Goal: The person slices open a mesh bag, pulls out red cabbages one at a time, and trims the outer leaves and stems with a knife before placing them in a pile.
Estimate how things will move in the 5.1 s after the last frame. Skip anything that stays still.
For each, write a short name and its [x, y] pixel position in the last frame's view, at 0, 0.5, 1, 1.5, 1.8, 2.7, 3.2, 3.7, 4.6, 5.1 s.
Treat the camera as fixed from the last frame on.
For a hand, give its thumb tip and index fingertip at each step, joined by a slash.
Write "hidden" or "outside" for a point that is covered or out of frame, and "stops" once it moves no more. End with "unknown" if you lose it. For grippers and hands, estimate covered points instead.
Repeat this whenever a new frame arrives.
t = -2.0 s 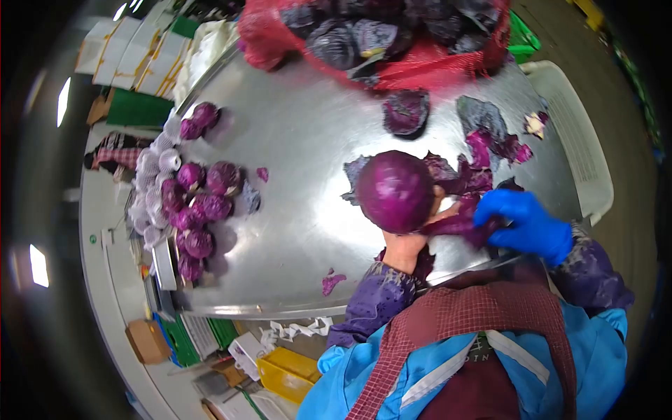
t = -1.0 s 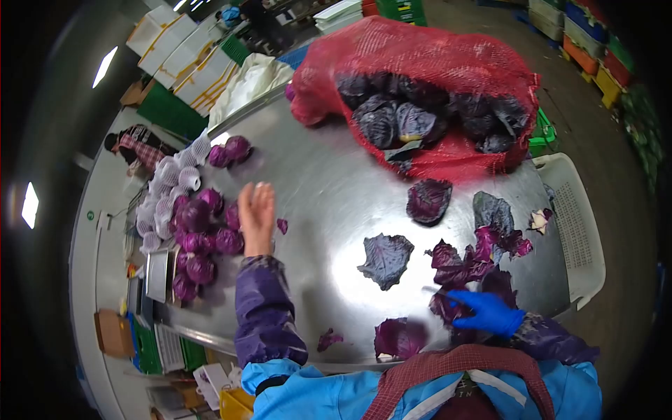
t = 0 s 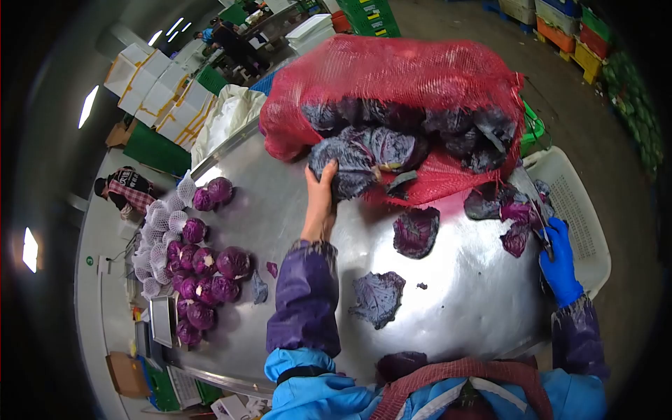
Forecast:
curved knife: [542, 226] [467, 261] [468, 265] [462, 255] [455, 263] [470, 233] [491, 245] [445, 274] [480, 240] hidden
red cabbage: [342, 168] [445, 288] [445, 269] [421, 288] [427, 288] [447, 288] [435, 295] [452, 287] [440, 296] [451, 302]
left hand: [337, 162]/[324, 154] [446, 311]/[417, 277] [457, 282]/[427, 244] [423, 310]/[398, 271] [436, 297]/[404, 270] [453, 304]/[424, 270] [436, 311]/[408, 280] [459, 304]/[431, 268] [438, 320]/[415, 281] [461, 318]/[426, 279]
right hand: [544, 249]/[547, 223] [474, 293]/[478, 268] [479, 284]/[475, 268] [468, 278]/[466, 274] [466, 288]/[460, 269] [472, 255]/[472, 248] [492, 266]/[493, 252] [477, 296]/[460, 275] [483, 264]/[486, 260] [499, 289]/[494, 266]

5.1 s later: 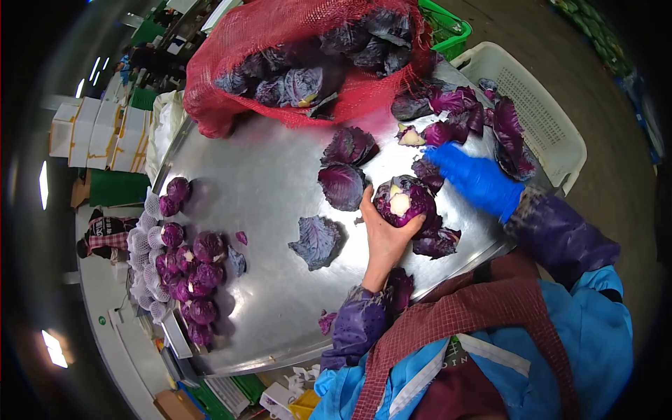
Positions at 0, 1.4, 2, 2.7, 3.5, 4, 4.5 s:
curved knife: hidden [375, 164] [398, 190] [404, 165] [426, 168] [425, 147] [458, 147]
red cabbage: [404, 204] [406, 198] [403, 207] [415, 205] [402, 206] [395, 206] [387, 207]
left hand: [419, 216]/[369, 188] [416, 204]/[372, 182] [417, 223]/[374, 192] [429, 224]/[384, 190] [417, 217]/[372, 196] [398, 219]/[365, 195] [396, 220]/[359, 197]
right hand: [448, 176]/[430, 151] [403, 170]/[383, 165] [424, 193]/[402, 172] [422, 180]/[410, 166] [417, 189]/[418, 185] [430, 170]/[435, 169] [460, 167]/[457, 160]

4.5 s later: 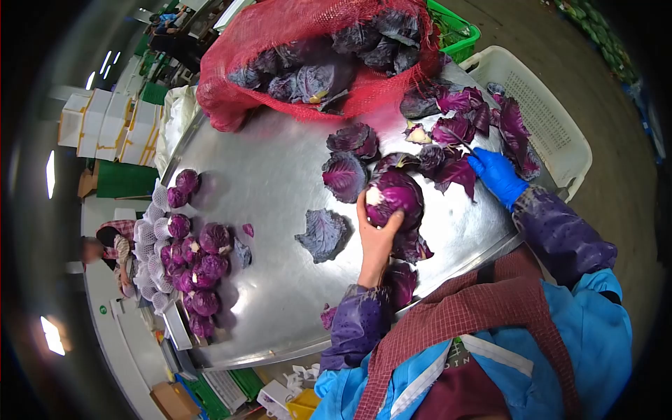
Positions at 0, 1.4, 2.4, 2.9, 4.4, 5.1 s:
curved knife: [464, 145] hidden [423, 142] [426, 140] hidden hidden
red cabbage: [394, 201] [430, 208] [440, 163] hidden [417, 194] [440, 198]
left hand: [402, 212]/[366, 190] [426, 246]/[415, 198] [443, 184]/[411, 152] unknown
right hand: [466, 165]/[463, 158] [451, 172]/[453, 167] [457, 159]/[433, 141] [443, 148]/[448, 145] [461, 172]/[456, 162] [448, 171]/[434, 156]

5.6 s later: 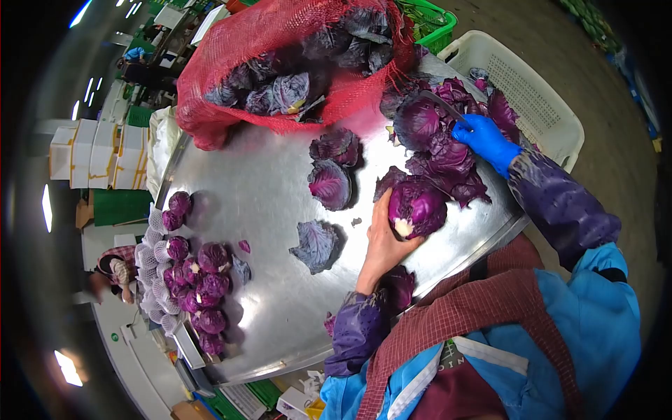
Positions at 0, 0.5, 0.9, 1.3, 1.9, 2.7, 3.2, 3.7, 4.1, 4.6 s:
curved knife: [447, 109] [432, 151] [415, 164] [412, 180] [409, 178] [382, 176] [389, 132] [393, 93] [316, 72] [387, 83]
red cabbage: [417, 208] [405, 206] [406, 217] [405, 218] [410, 218] [333, 209] [186, 205] stops
red cabbage: [292, 93] [292, 93] [292, 93] [292, 93] [292, 93] [292, 93] [290, 89] [297, 96] [297, 106] [332, 113]
bunch of purple cabbage leaves: [449, 118] [449, 118] [449, 118] [449, 118] [449, 118] [449, 118] [451, 115] [455, 89] stops
left hand: [424, 238]/[388, 189] [414, 217]/[386, 190] [412, 233]/[375, 199] [419, 238]/[379, 204] [420, 234]/[380, 204] [296, 231]/[322, 205] [305, 97]/[268, 92] [308, 110]/[270, 103] [294, 112]/[279, 117] [302, 126]/[300, 125]
right hand: [445, 139]/[444, 125] [446, 182]/[436, 166] [440, 191]/[436, 180] [433, 218]/[424, 182] [436, 211]/[431, 186] [399, 214]/[384, 184] [432, 170]/[423, 165] [405, 120]/[396, 108] [309, 85]/[320, 85] [368, 112]/[368, 96]

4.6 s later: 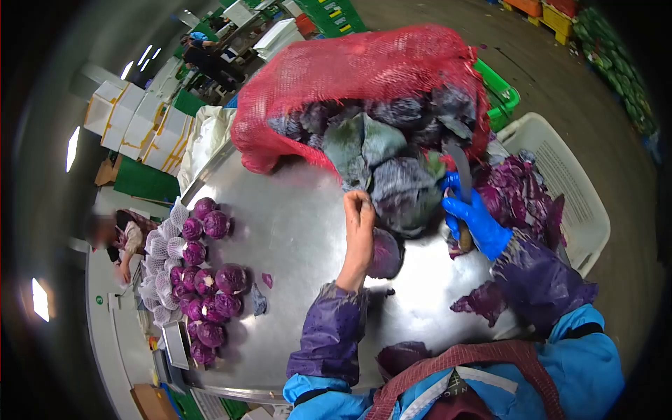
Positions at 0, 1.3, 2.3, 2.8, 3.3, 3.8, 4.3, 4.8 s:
curved knife: [463, 178] hidden [532, 195] [468, 219] [460, 227] [450, 234] [440, 242] [485, 206]
red cabbage: [404, 194] [437, 239] [457, 253] [453, 244] [455, 273] [458, 269] [453, 262] [453, 279]
bunch of purple cabbage leaves: [517, 197] [517, 197] [539, 196] [570, 243] stops
large green cabbage leaf: [359, 147] [435, 288] [540, 217] stops
left hand: [373, 200]/[368, 195] [432, 260]/[413, 221] [451, 284]/[418, 249] [463, 266]/[427, 234] [461, 289]/[433, 255] [460, 287]/[435, 240] [466, 269]/[435, 235] [458, 295]/[429, 255]
right hand: [439, 206]/[440, 185] [455, 231]/[452, 220] [534, 214]/[537, 201] [469, 242]/[474, 224] [473, 261]/[467, 239] [480, 268]/[465, 247] [468, 258]/[449, 238] [485, 230]/[488, 217]

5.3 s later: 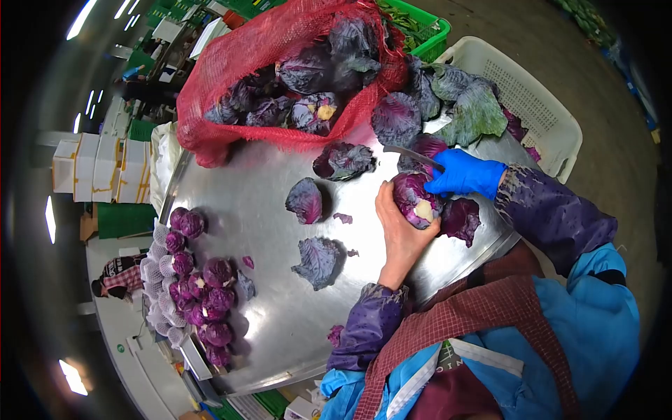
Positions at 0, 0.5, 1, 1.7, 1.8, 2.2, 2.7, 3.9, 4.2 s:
curved knife: [416, 156] [453, 129] [430, 147] [392, 176] [394, 176] [401, 177] [391, 178] [389, 190] hidden
red cabbage: [416, 199] [411, 200] [416, 199] [402, 210] [398, 211] [390, 210] [398, 195] [407, 198] [417, 202]
left hand: [434, 218]/[388, 183] [424, 224]/[384, 183] [425, 221]/[382, 178] [415, 231]/[377, 193] [412, 231]/[373, 195] [393, 233]/[362, 217] [416, 211]/[366, 180] [421, 206]/[381, 182] [430, 226]/[389, 190]
right hand: [428, 190]/[439, 183] [457, 155]/[457, 137] [416, 182]/[399, 174] [411, 195]/[416, 185] [414, 182]/[419, 175] [407, 214]/[397, 184] [430, 232]/[406, 176] [418, 194]/[395, 184] [420, 141]/[416, 130]

